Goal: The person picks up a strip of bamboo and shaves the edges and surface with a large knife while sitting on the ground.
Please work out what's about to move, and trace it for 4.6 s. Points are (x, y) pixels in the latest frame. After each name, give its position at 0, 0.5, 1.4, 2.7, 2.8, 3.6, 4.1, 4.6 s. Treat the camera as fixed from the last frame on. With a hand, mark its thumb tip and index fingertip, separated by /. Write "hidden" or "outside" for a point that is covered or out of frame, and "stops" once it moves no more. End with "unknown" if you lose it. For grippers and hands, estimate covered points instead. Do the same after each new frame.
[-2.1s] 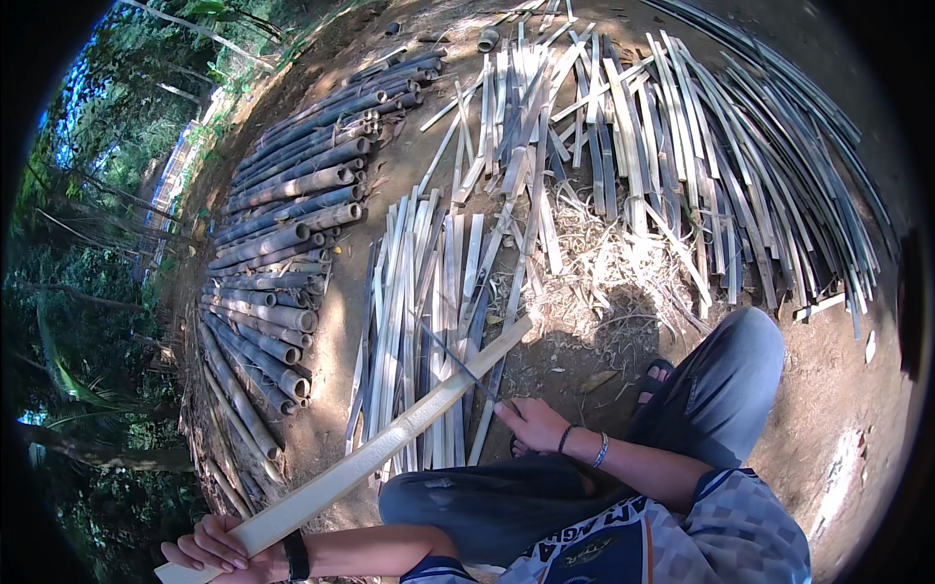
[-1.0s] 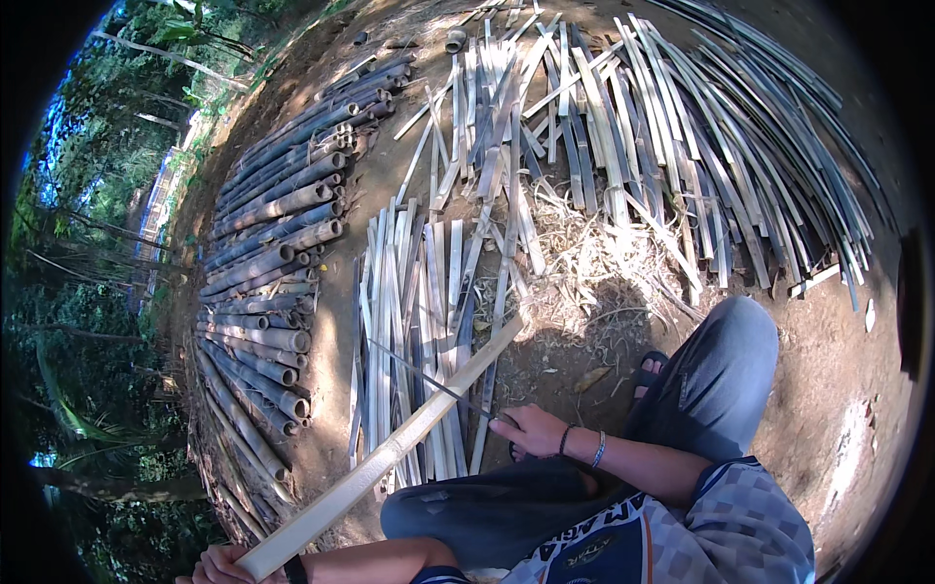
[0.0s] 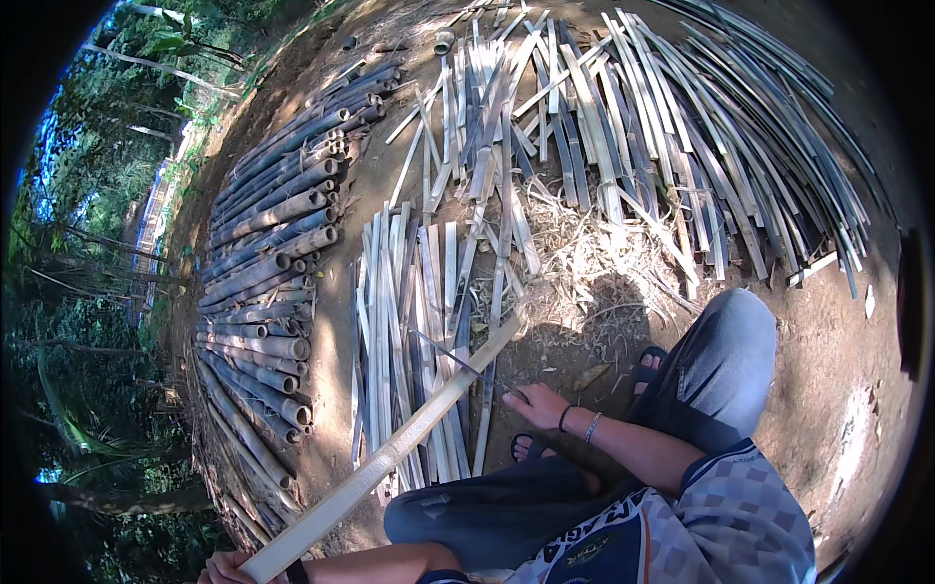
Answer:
large knife: (470, 369) (501, 345) (495, 356) (519, 337) (519, 345) (538, 241) (610, 213) (597, 252)
pale bamboo strip: (397, 445) (401, 444) (402, 441) (401, 442) (401, 442) (388, 456) (364, 362) hidden
left hand: outside outside outside outside outside outside (324, 475)/(326, 451) (299, 430)/(315, 419)
right hand: (505, 399)/(522, 405) (523, 374)/(539, 388) (523, 378)/(537, 389) (543, 371)/(557, 382) (541, 374)/(555, 385) (576, 314)/(595, 330) (639, 257)/(643, 285) (613, 299)/(620, 314)

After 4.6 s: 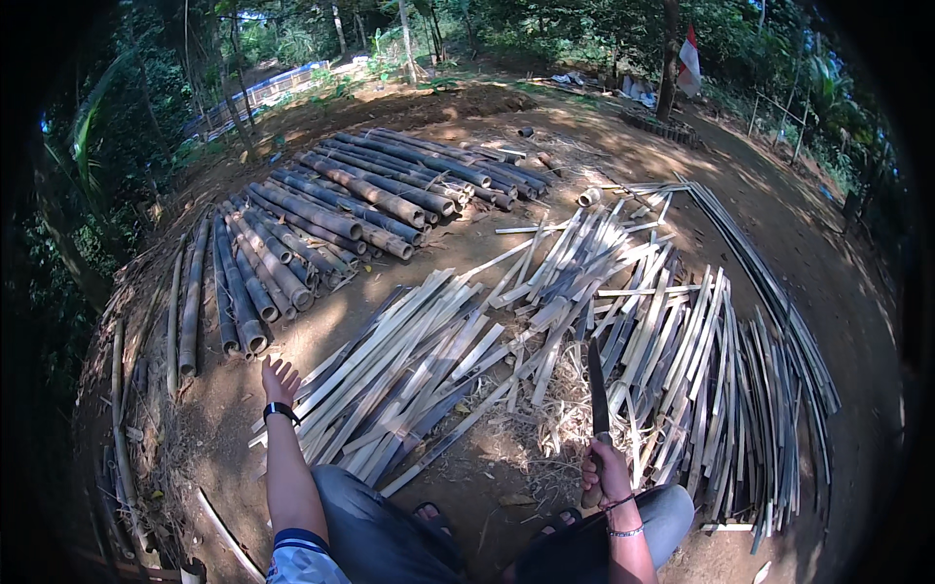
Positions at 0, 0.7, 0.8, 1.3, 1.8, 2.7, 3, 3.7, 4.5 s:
large knife: (599, 409) (646, 376) (719, 389) outside outside stops
slightly curved bamboo strip: hidden hidden hidden hidden hidden (738, 449) (739, 445) (724, 484) (710, 496)
left hand: (266, 358)/(278, 362) (487, 360)/(481, 349) (535, 392)/(531, 375) (559, 441)/(561, 416) (545, 440)/(541, 418) (571, 442)/(567, 420) (566, 441)/(561, 418) (568, 444)/(564, 420) (554, 439)/(555, 417)
right hand: (592, 441)/(589, 454) (601, 447)/(602, 446) (661, 457)/(658, 451) outside outside (698, 523)/(695, 530) (700, 528)/(698, 534) outside outside

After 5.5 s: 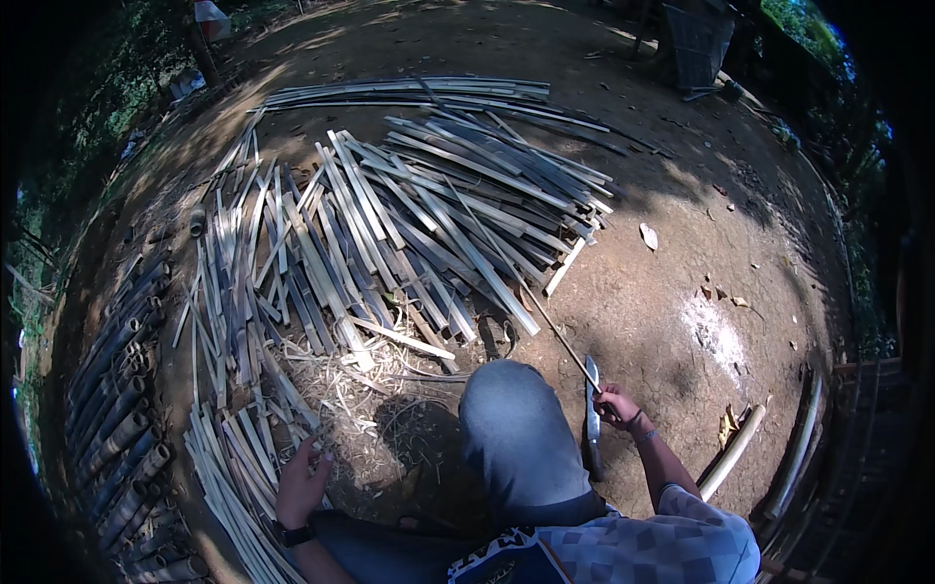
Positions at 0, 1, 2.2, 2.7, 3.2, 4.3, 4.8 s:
large knife: (593, 419) (593, 419) (593, 419) (593, 419) hidden (604, 412) (690, 258)
slightly curved bamboo strip: (520, 282) (461, 187) hidden hidden (342, 446) (297, 495) (252, 560)
right hand: (595, 400)/(595, 402) (510, 292)/(519, 290) outside (628, 407)/(646, 413) (592, 423)/(599, 425) (595, 434)/(602, 440) (683, 298)/(665, 311)

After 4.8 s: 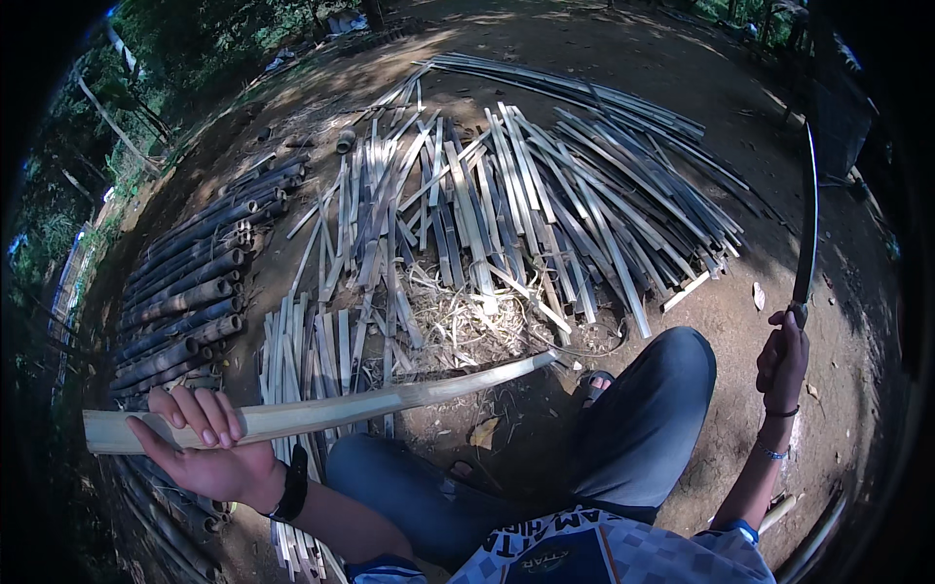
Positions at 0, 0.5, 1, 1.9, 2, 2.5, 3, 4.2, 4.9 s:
large knife: (805, 255) (551, 115) (534, 148) (470, 395) (468, 400) (488, 322) (481, 386) (477, 355) (498, 343)
slightly curved bamboo strip: (358, 406) (296, 512) (232, 398) (264, 474) (263, 468) (287, 470) (292, 477) (292, 482) (302, 487)
right hand: (788, 315)/(771, 325) (582, 194)/(581, 228) (564, 223)/(574, 243) (515, 398)/(529, 382) (496, 409)/(512, 398) (506, 334)/(529, 336) (497, 387)/(517, 384) (496, 361)/(510, 360) (512, 349)/(532, 346)

